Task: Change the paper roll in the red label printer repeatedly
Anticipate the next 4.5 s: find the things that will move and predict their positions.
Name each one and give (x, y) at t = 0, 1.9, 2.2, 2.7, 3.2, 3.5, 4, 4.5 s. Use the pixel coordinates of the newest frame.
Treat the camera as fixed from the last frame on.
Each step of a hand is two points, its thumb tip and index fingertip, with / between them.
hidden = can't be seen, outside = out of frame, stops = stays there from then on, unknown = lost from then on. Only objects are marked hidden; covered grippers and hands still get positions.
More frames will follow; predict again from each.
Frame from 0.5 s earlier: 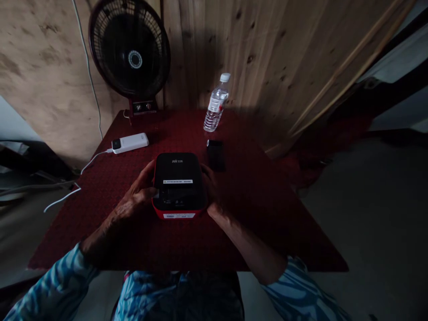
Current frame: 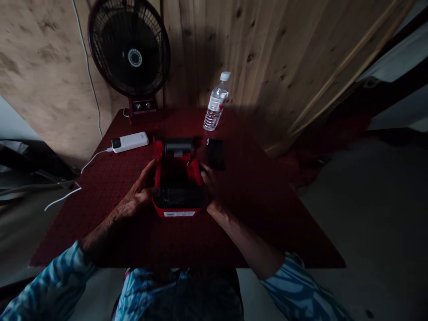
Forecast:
black paper roll with white end: hidden (186, 172) (139, 164) (134, 171) (130, 175) stops
black paper roll with white end: (215, 148) (215, 148) (215, 148) (215, 148) (215, 148) (213, 149) (231, 150) (182, 183)
left hand: (159, 189)/(158, 159) (187, 169)/(189, 156) (137, 165)/(134, 155) unknown

